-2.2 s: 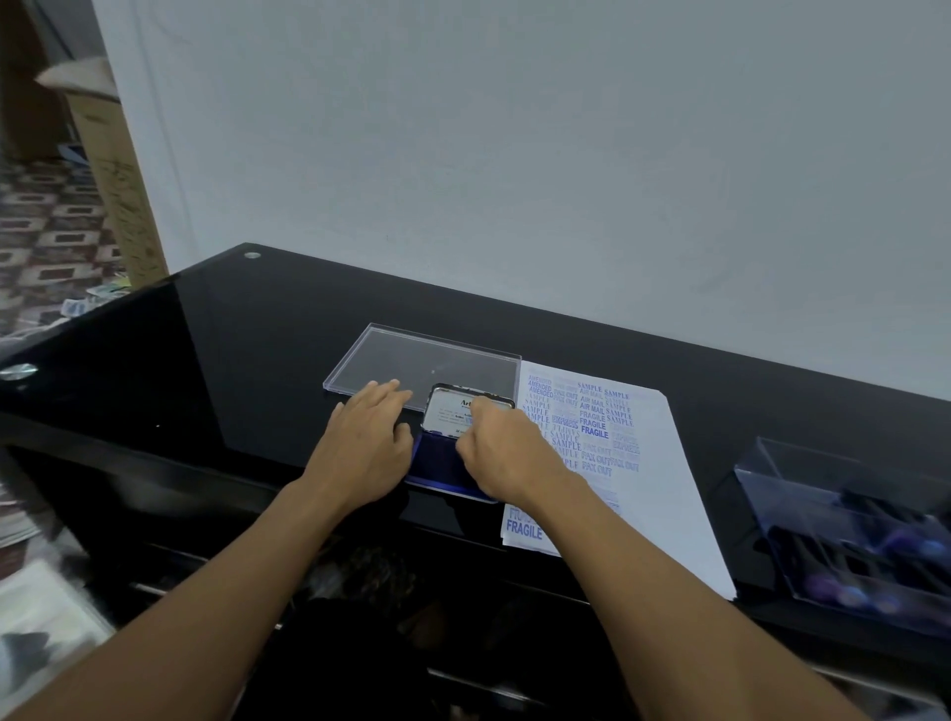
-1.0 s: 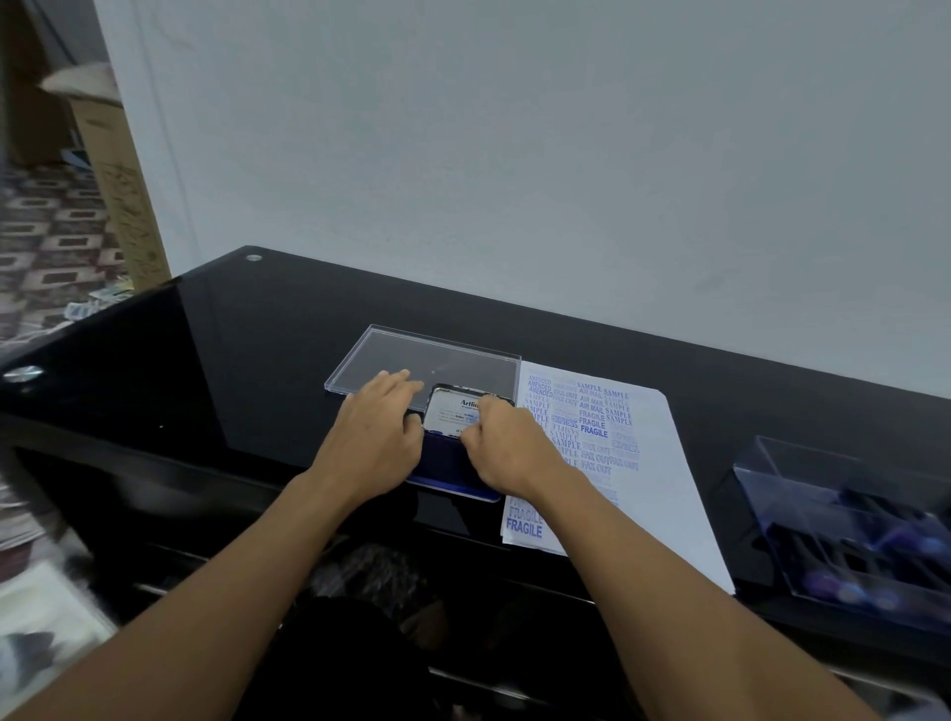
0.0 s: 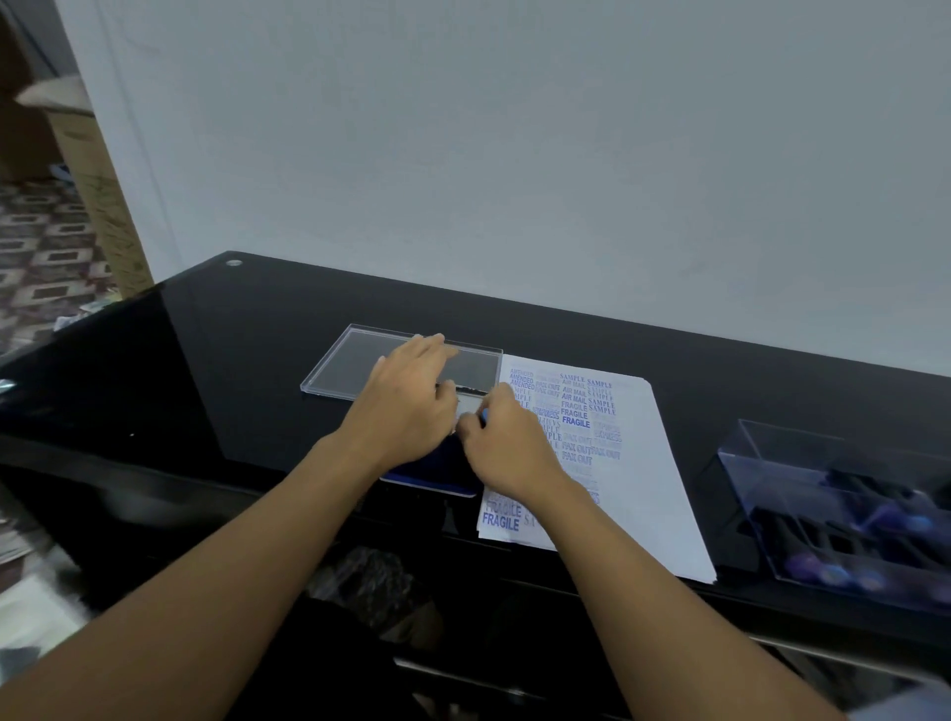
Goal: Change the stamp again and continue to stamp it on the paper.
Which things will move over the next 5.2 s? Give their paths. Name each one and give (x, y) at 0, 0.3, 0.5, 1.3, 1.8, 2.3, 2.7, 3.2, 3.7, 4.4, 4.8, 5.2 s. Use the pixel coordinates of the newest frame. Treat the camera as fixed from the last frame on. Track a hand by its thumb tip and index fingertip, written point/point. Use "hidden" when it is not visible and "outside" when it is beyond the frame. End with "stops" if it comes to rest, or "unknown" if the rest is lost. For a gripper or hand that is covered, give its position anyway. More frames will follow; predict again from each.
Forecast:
blue-handled black rubber stamp: (483, 416) (555, 427) (610, 421) (620, 447) (614, 449) (607, 456) (603, 457) (601, 458) (600, 458) hidden hidden hidden
left hand: (442, 382)/(452, 345) (494, 373)/(502, 339) (535, 380)/(541, 346) (568, 425)/(569, 401) (567, 431)/(570, 405) stops
right hand: (466, 411)/(482, 418) (551, 413)/(561, 417) (609, 416)/(611, 420) (610, 426)/(628, 437) (604, 430)/(624, 438) (603, 436)/(621, 440) (606, 437)/(621, 440) (606, 437)/(619, 440) (608, 437)/(615, 447) (605, 436)/(614, 440) (603, 431)/(612, 434) (608, 437)/(617, 441)

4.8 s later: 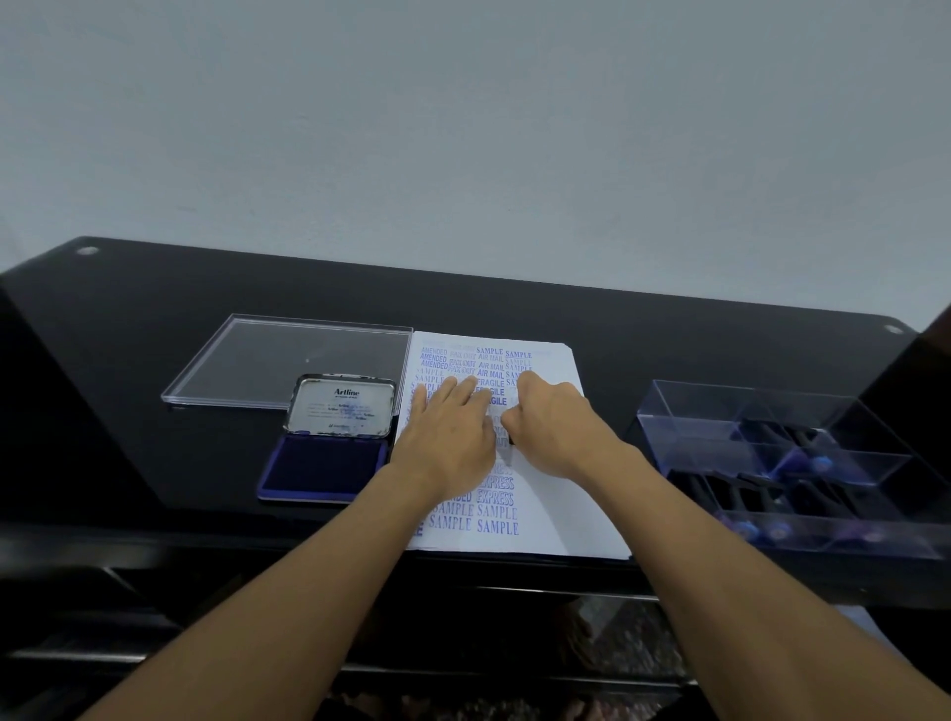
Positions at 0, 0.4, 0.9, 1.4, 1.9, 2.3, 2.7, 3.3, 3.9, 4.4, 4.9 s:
blue-handled black rubber stamp: hidden hidden hidden hidden hidden hidden hidden (517, 433) (559, 375) (567, 378) (691, 414)
left hand: (483, 413)/(486, 384) (482, 413)/(487, 385) (483, 412)/(486, 384) (482, 413)/(487, 386) (484, 411)/(486, 383) (483, 411)/(487, 384) (484, 414)/(487, 388) (476, 409)/(482, 377) (469, 362)/(474, 331) (476, 360)/(477, 325) (602, 375)/(601, 337)
right hand: (516, 408)/(525, 411) (521, 414)/(529, 419) (519, 408)/(529, 413) (520, 409)/(531, 415) (514, 408)/(524, 412) (519, 414)/(528, 416) (520, 414)/(529, 418) (516, 405)/(531, 414) (562, 349)/(571, 359) (570, 358)/(570, 367) (706, 380)/(685, 403)

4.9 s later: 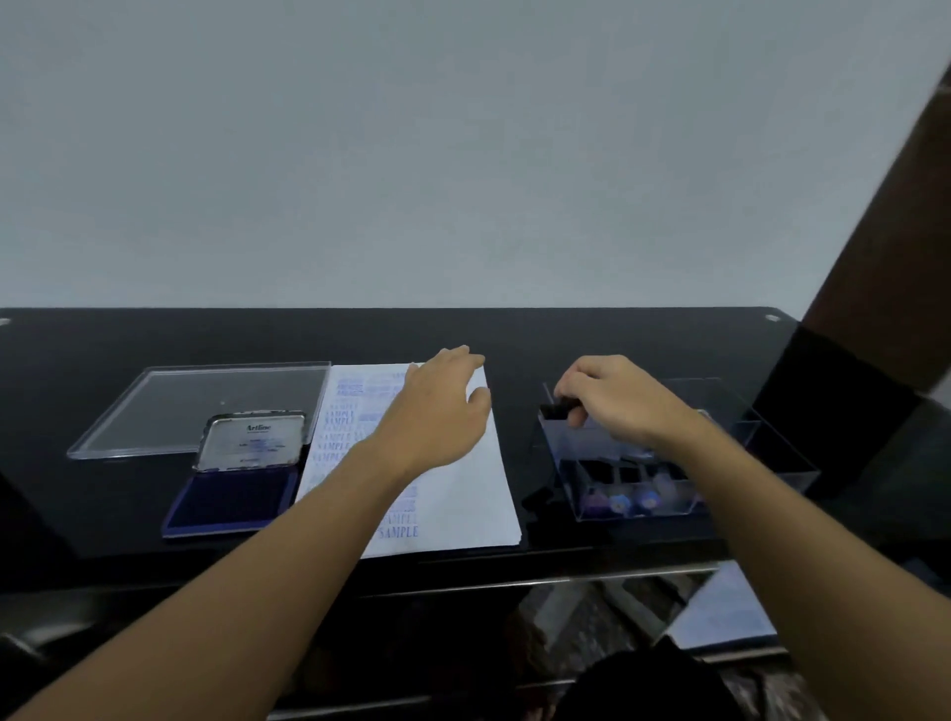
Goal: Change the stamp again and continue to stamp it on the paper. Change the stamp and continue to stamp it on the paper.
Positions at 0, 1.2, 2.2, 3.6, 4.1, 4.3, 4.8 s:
blue-handled black rubber stamp: (560, 407) (721, 407) hidden hidden hidden hidden hidden
purple-handled black rubber stamp: (588, 489) (588, 489) (588, 489) (588, 489) (588, 489) (601, 497) (594, 423)
left hand: (480, 382)/(482, 350) (625, 405)/(615, 382) (606, 406)/(610, 382) (540, 419)/(543, 392) (519, 456)/(523, 422) (506, 460)/(511, 422) (461, 441)/(466, 403)
right hand: (568, 376)/(556, 399) (715, 395)/(728, 400) (714, 414)/(716, 419) (599, 449)/(589, 466) (598, 470)/(571, 493) (597, 472)/(572, 495) (581, 410)/(585, 418)

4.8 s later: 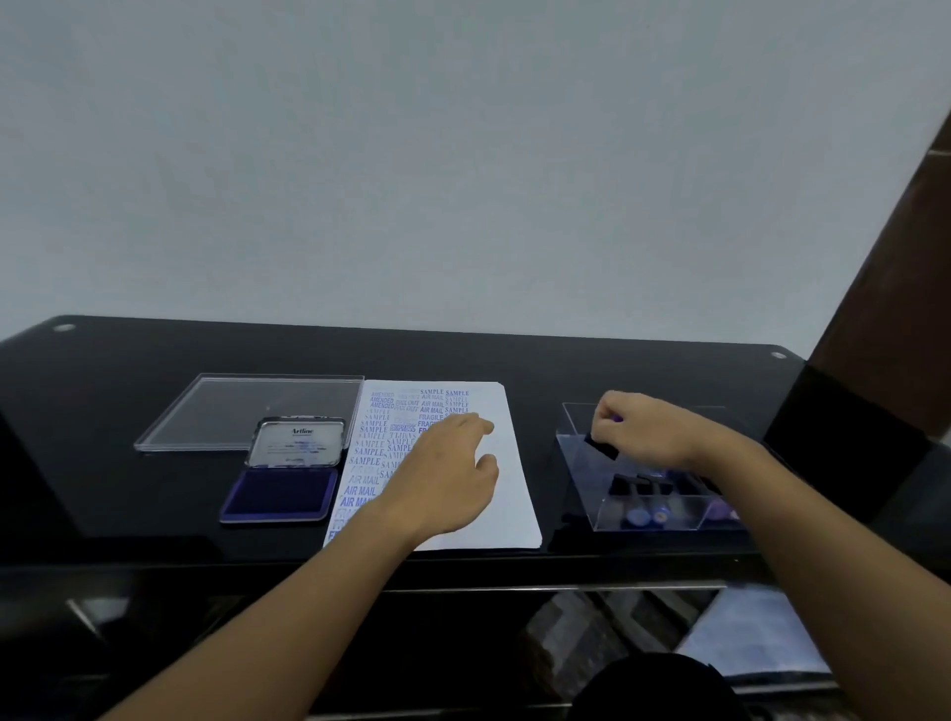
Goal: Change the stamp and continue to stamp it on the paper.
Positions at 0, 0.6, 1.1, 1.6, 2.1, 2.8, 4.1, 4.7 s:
purple-handled black rubber stamp: (606, 439) (482, 416) (335, 417) (273, 434) (248, 454) hidden hidden hidden
left hand: (487, 447)/(491, 415) (351, 422)/(358, 395) (239, 423)/(245, 392) (203, 448)/(213, 419) (209, 466)/(215, 431) stops
right hand: (595, 425)/(599, 433) (481, 386)/(494, 398) (324, 384)/(354, 393) (262, 408)/(293, 413) (245, 438)/(259, 448) (230, 453)/(249, 458) (238, 457)/(253, 457) (240, 458)/(255, 457)

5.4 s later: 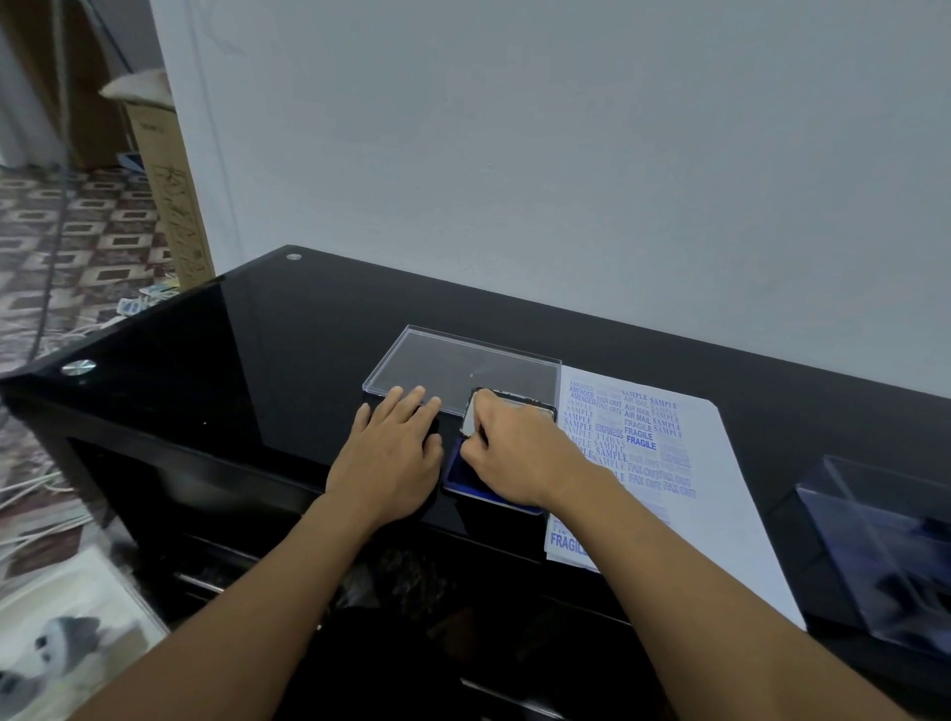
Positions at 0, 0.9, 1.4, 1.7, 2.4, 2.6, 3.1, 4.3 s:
purple-handled black rubber stamp: hidden hidden hidden hidden hidden (517, 415) (658, 412) (695, 486)
left hand: (434, 430)/(435, 389) (435, 430)/(434, 388) (434, 430)/(435, 388) (435, 430)/(434, 388) (434, 424)/(436, 384) (440, 409)/(441, 367) (582, 401)/(583, 357) (633, 466)/(638, 438)
right hand: (472, 432)/(485, 434) (467, 426)/(483, 430) (470, 431)/(485, 431) (467, 426)/(481, 428) (470, 427)/(484, 430) (509, 397)/(525, 406) (643, 389)/(667, 401) (683, 460)/(705, 474)

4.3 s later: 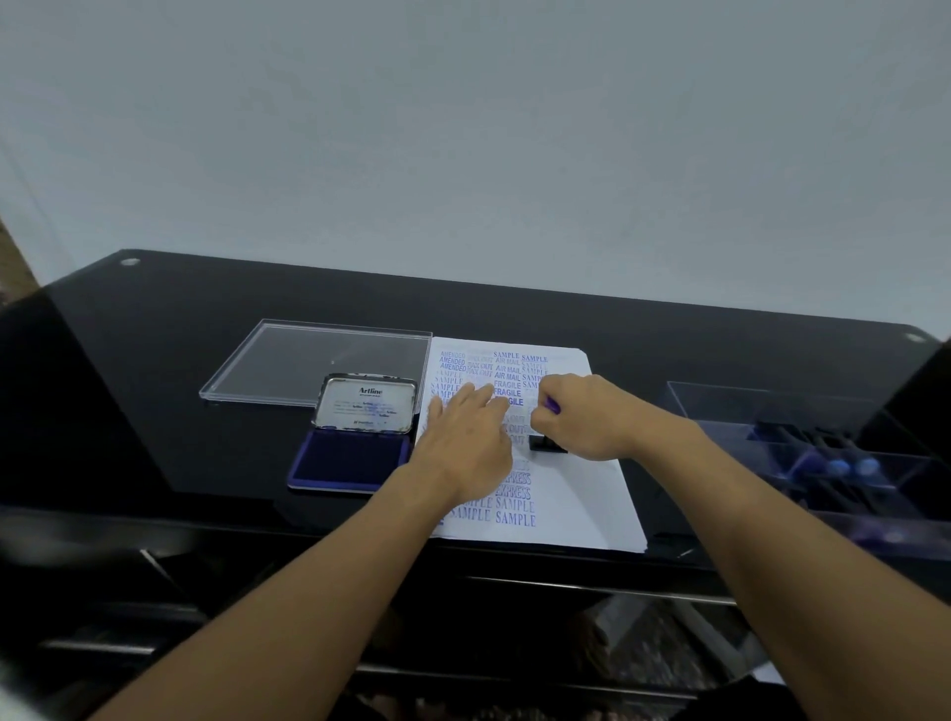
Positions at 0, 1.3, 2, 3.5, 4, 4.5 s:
purple-handled black rubber stamp: (548, 434) (538, 440) (538, 439) (536, 441) (537, 440) (572, 381)
left hand: (495, 426)/(503, 396) (499, 429)/(504, 400) (500, 429)/(505, 402) (500, 429)/(504, 401) (499, 430)/(505, 402) (499, 388)/(505, 362)
right hand: (536, 411)/(555, 421) (535, 412)/(552, 420) (538, 411)/(555, 419) (535, 413)/(551, 421) (534, 411)/(553, 422) (571, 354)/(579, 369)

